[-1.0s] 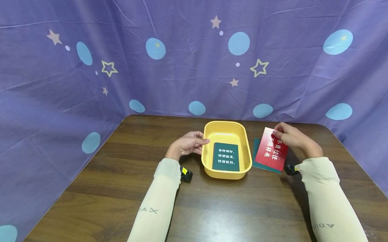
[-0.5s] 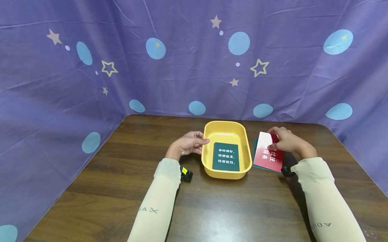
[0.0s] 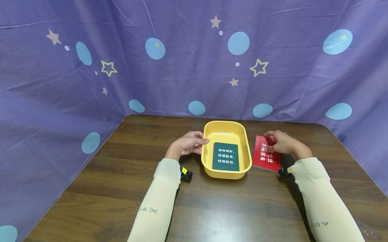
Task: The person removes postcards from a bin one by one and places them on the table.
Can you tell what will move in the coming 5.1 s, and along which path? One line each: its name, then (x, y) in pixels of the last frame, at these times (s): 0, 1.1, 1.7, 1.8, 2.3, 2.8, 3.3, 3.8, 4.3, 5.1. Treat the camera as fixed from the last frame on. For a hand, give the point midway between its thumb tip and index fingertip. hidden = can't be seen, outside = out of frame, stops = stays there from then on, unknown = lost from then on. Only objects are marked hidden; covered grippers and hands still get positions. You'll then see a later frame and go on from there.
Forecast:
right hand: (260, 144) (258, 143) (246, 130) (243, 128) (229, 133) (221, 141) (219, 148) stops

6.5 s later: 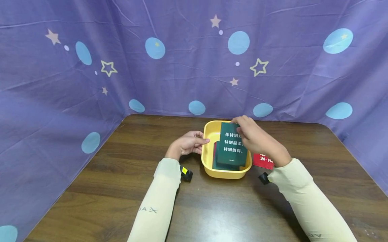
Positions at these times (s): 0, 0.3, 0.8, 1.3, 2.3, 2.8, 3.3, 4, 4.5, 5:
green postcard with three lines of text: (233, 144) (238, 137) (253, 128) (269, 124) (274, 142) (272, 148) (269, 150) (268, 152) stops
right hand: (231, 126) (238, 119) (259, 109) (275, 105) (273, 124) (264, 132) (261, 138) (260, 141) (258, 141) (260, 144)

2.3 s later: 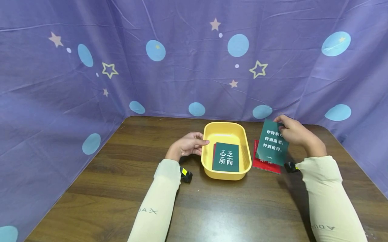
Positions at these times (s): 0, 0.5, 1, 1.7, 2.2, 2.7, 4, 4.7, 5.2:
green postcard with three lines of text: (273, 143) (271, 149) (268, 151) (267, 153) (266, 154) (266, 155) (265, 151) stops
right hand: (273, 125) (263, 133) (261, 139) (259, 142) (258, 143) (259, 146) (234, 128) (218, 143) (217, 151)

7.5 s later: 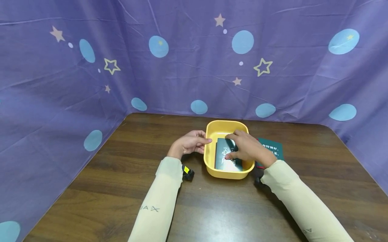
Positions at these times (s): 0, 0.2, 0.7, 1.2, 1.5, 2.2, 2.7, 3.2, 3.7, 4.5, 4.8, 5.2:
green postcard with four large characters: (229, 155) (230, 154) (232, 152) (232, 147) (237, 143) (263, 127) (277, 130) (272, 143) (272, 149) (270, 152) stops
right hand: (221, 147) (222, 145) (227, 136) (231, 129) (236, 124) (267, 108) (282, 112) (273, 126) (265, 133) (261, 140) stops

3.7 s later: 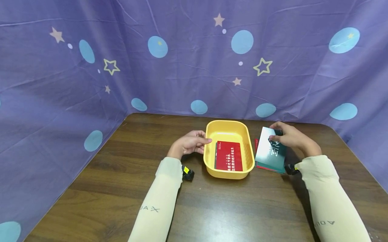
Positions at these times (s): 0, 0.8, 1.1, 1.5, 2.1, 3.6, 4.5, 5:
green postcard with four large characters: (272, 149) (269, 153) (269, 154) (268, 156) (274, 154) stops
right hand: (265, 133) (261, 140) (260, 142) (260, 143) (255, 133) (224, 139) (222, 152) (223, 152)

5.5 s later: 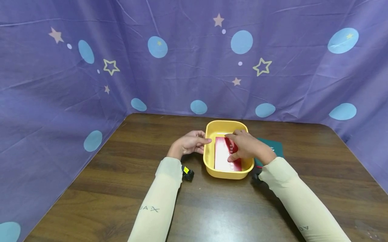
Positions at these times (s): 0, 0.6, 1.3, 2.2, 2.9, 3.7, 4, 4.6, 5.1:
red postcard with two long lines of text: (229, 154) (231, 150) (236, 141) (262, 121) (278, 129) (272, 148) (270, 150) (269, 153) (269, 155)
right hand: (222, 148) (228, 140) (238, 128) (269, 104) (283, 110) (269, 131) (265, 138) (263, 144) (262, 145)

